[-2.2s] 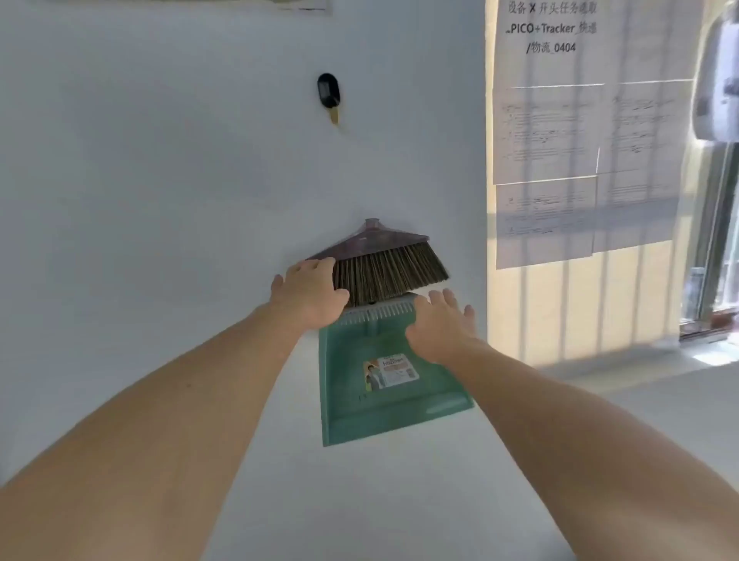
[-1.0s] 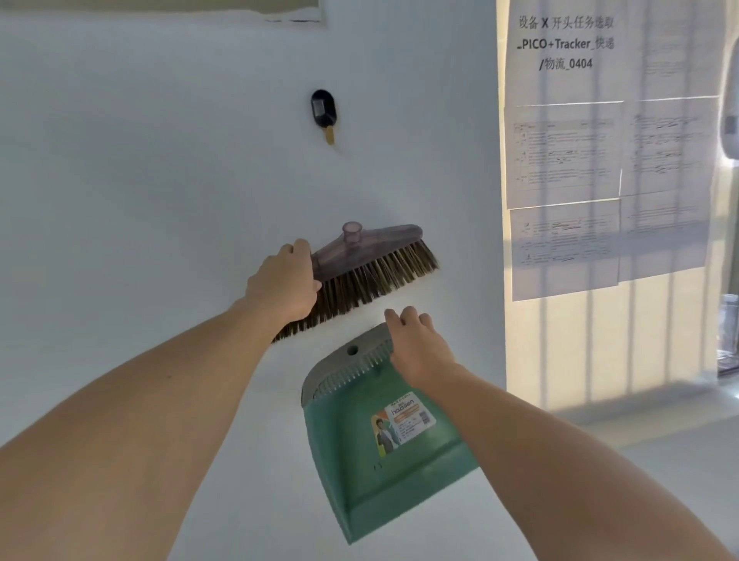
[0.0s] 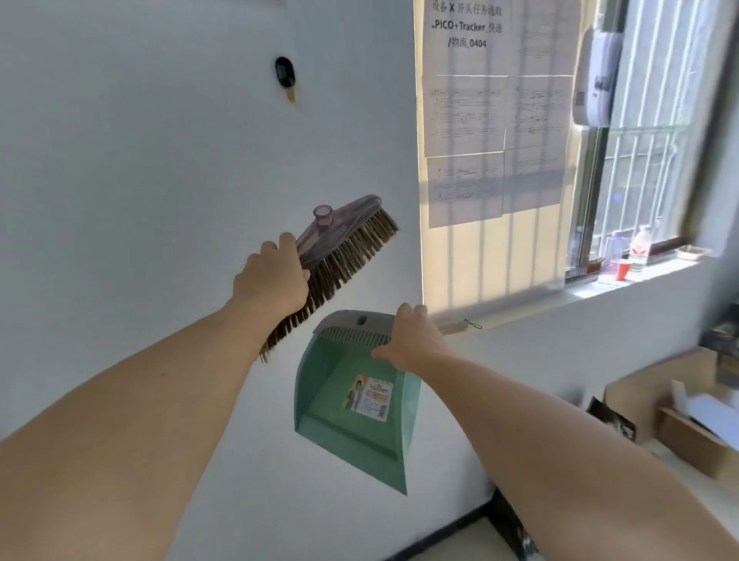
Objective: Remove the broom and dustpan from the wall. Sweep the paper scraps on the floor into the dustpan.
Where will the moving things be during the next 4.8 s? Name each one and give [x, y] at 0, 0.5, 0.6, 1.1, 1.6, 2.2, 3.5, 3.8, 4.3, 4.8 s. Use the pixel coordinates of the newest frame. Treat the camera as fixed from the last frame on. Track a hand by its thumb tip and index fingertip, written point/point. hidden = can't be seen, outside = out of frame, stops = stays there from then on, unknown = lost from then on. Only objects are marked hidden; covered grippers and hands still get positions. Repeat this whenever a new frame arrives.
purple broom head with brown bristles: [327, 257] [402, 378] [427, 412] outside outside outside outside outside outside outside
green dustpan: [359, 391] [441, 520] [467, 559] outside outside outside outside outside outside outside
left hand: [306, 269]/[289, 248] [381, 398]/[365, 374] [407, 428]/[390, 404] outside outside outside outside outside outside outside
right hand: [375, 348]/[397, 319] [475, 464]/[492, 441] [501, 494]/[517, 469] outside outside outside outside outside outside outside

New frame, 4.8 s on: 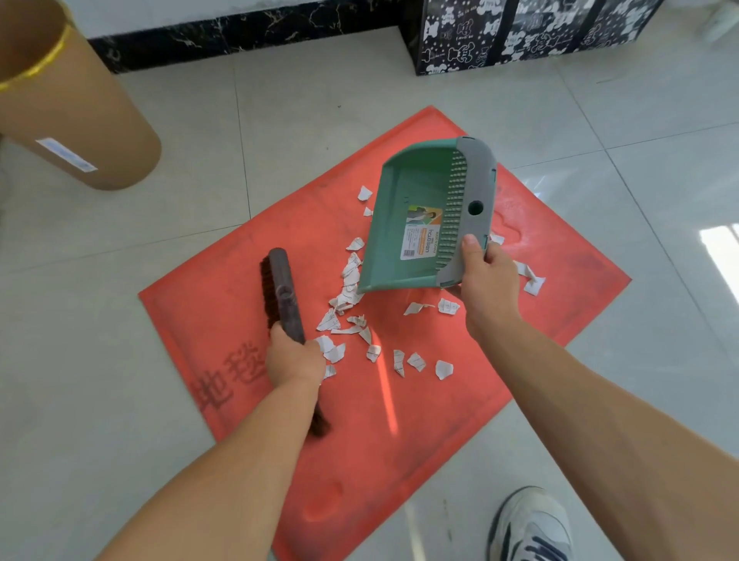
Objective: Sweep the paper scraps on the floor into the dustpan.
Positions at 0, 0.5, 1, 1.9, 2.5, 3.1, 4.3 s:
purple broom head with brown bristles: [290, 324] [285, 304] [277, 292] [353, 235] [391, 193] [524, 232] [450, 252]
green dustpan: [425, 220] [431, 213] [417, 213] [489, 108] [514, 124] [613, 117] [559, 136]
white paper scraps: [356, 303] [358, 301] [449, 249] [449, 249] [449, 249] [449, 249] [413, 258]
left hand: [306, 343]/[293, 327] [298, 323]/[282, 314] [290, 314]/[278, 306] [355, 248]/[344, 240] [392, 207]/[366, 191] [532, 238]/[513, 235] [460, 261]/[445, 259]
right hand: [466, 233]/[450, 250] [471, 230]/[457, 249] [470, 236]/[458, 250] [541, 107]/[531, 136] [574, 110]/[564, 141] [649, 114]/[644, 143] [599, 142]/[616, 171]

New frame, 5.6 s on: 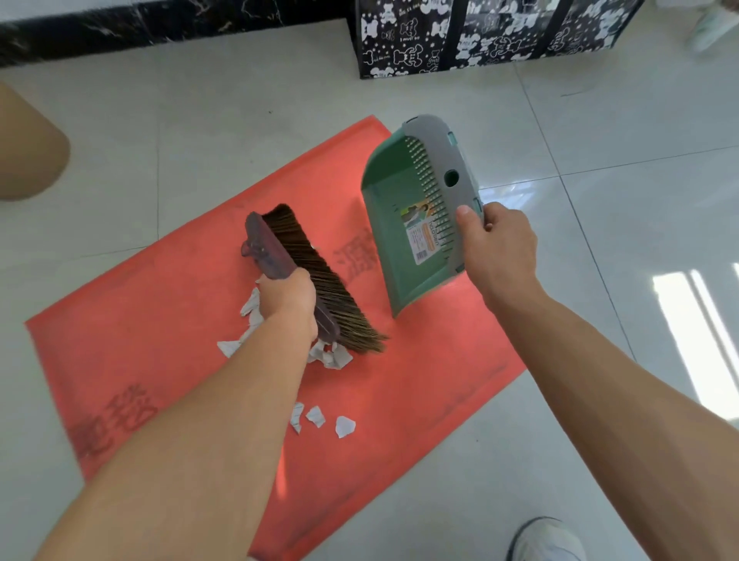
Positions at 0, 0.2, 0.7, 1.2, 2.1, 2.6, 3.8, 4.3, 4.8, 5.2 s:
purple broom head with brown bristles: [309, 275] [280, 249] [208, 218] [248, 265] [261, 367] [296, 416] [228, 356] [218, 258] [239, 277] [175, 332]
green dustpan: [419, 215] [410, 212] [409, 210] [403, 212] [405, 248] [401, 260] [398, 270] [415, 276] [411, 280] [412, 291]
white paper scraps: [321, 350] [319, 352] [319, 352] [283, 318] [291, 321] [288, 339] [294, 354] [294, 354] [288, 327] [292, 326]
left hand: [301, 271]/[287, 271] [277, 252]/[269, 251] [208, 235]/[196, 224] [228, 288]/[236, 257] [217, 391]/[241, 360] [268, 430]/[278, 394] [197, 377]/[203, 353] [213, 276]/[201, 254] [218, 300]/[216, 278] [182, 342]/[162, 334]
right hand: [467, 206]/[477, 240] [454, 197]/[461, 233] [457, 199]/[471, 233] [441, 199]/[459, 232] [447, 231]/[460, 264] [439, 243]/[452, 273] [453, 257]/[448, 276] [482, 278]/[478, 286] [454, 292]/[474, 296] [458, 297]/[475, 294]

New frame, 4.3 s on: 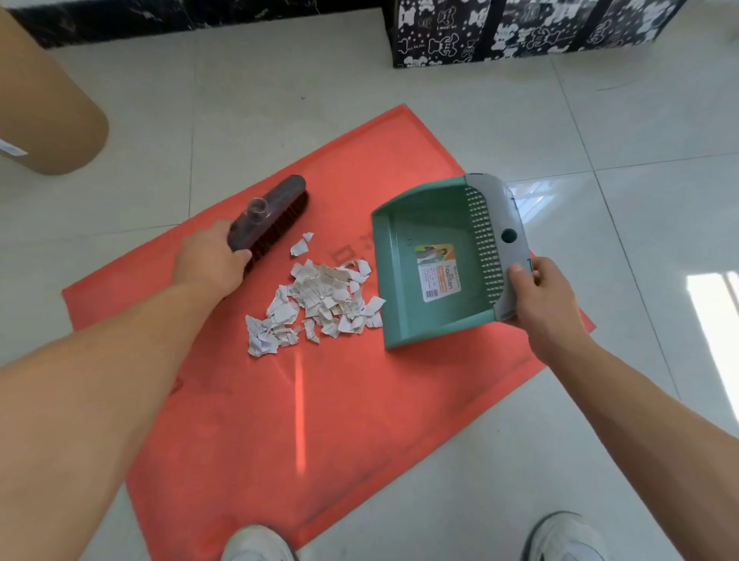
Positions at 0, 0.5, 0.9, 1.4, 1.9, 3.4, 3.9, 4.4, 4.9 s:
purple broom head with brown bristles: [252, 235] [272, 254] [209, 304] [275, 320] [316, 316] [347, 299] [227, 310] [307, 316] [297, 291]
green dustpan: [446, 261] [440, 267] [442, 277] [443, 274] [446, 275] [440, 290] [435, 293] stops
white paper scraps: [321, 303] [321, 303] [320, 306] [331, 303] [354, 305] [418, 302] [411, 305] stops
left hand: [247, 252]/[236, 231] [251, 276]/[249, 255] [215, 314]/[196, 305] [286, 326]/[269, 323] [322, 325]/[310, 323] [345, 314]/[335, 294] [229, 330]/[214, 317] [315, 329]/[305, 323] [302, 312]/[286, 293]
right hand: [515, 265]/[511, 273] [485, 279]/[503, 285] [490, 284]/[505, 283] [491, 278]/[508, 277] [491, 281]/[510, 278] [482, 307]/[500, 309] [478, 312]/[495, 314] stops

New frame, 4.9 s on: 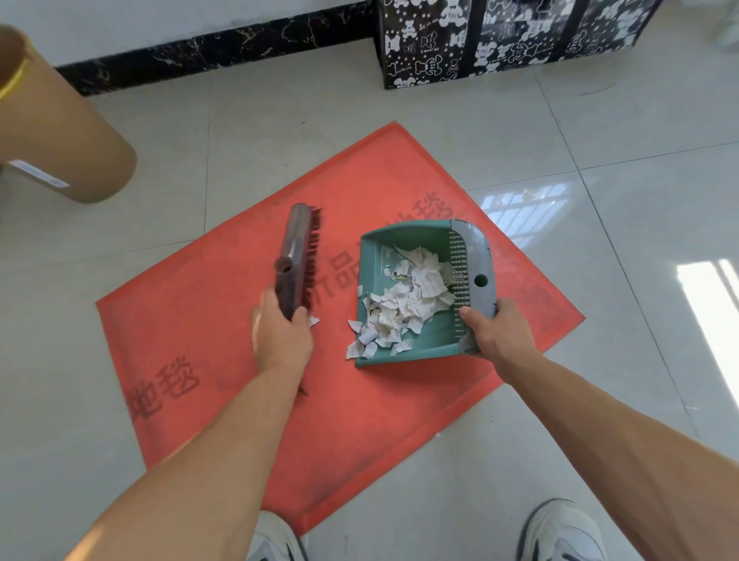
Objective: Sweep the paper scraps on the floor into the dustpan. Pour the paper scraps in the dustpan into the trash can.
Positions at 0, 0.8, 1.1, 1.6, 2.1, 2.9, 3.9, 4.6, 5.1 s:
purple broom head with brown bristles: [293, 289] [334, 318] [289, 310] [361, 301] [263, 332] [403, 319] [280, 254] hidden hidden
green dustpan: [423, 291] [423, 292] [422, 292] [427, 294] [432, 293] [449, 300] [419, 226] hidden hidden
white paper scraps: [404, 303] [406, 301] [403, 303] [419, 304] [430, 303] [451, 318] [427, 243] hidden hidden
left hand: [298, 308]/[284, 292] [330, 325]/[325, 321] [295, 322]/[287, 311] [358, 313]/[350, 299] [267, 348]/[259, 341] [399, 337]/[391, 311] [282, 269]/[271, 258] unknown
right hand: [462, 307]/[482, 309] [462, 308]/[481, 311] [461, 308]/[479, 310] [459, 313]/[478, 315] [478, 302]/[497, 303] [483, 319]/[505, 324] [464, 247]/[477, 247] unknown

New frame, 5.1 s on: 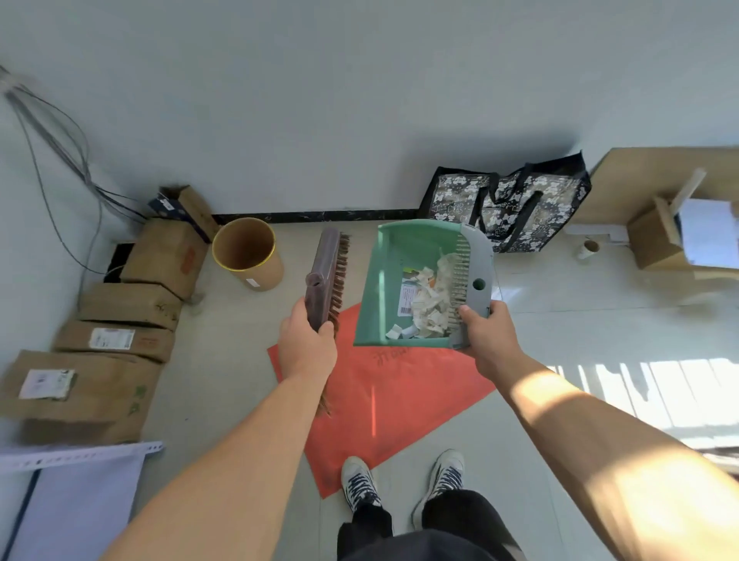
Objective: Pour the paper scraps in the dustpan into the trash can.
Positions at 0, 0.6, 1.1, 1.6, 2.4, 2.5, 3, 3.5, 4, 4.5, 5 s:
purple broom head with brown bristles: [322, 303] [286, 251] [190, 210] [144, 182] [193, 215] [194, 219] [175, 216] [186, 218] [186, 216] [184, 210] [170, 143]
green dustpan: [423, 286] [376, 245] [292, 211] [236, 196] [230, 221] [229, 222] [235, 220] [228, 216] [229, 219] [231, 219] [214, 173]
white paper scraps: [431, 302] [389, 267] [318, 240] [272, 231] [246, 244] [245, 242] [237, 240] [230, 244] stops
left hand: [327, 322]/[315, 308] [294, 263]/[272, 244] [195, 221]/[179, 210] [147, 189]/[138, 181] [195, 223]/[192, 220] [195, 226]/[193, 223] [175, 222]/[171, 219] [186, 225]/[184, 222] [184, 224]/[183, 220] [182, 219]/[180, 212] [167, 151]/[166, 141]
right hand: [459, 307]/[471, 307] [415, 253]/[423, 253] [325, 212]/[334, 212] [261, 197]/[269, 200] [244, 217]/[247, 217] [244, 218]/[245, 217] [247, 213]/[252, 213] [238, 212]/[245, 212] [238, 214]/[244, 213] [240, 215]/[248, 213] [228, 174]/[242, 162]

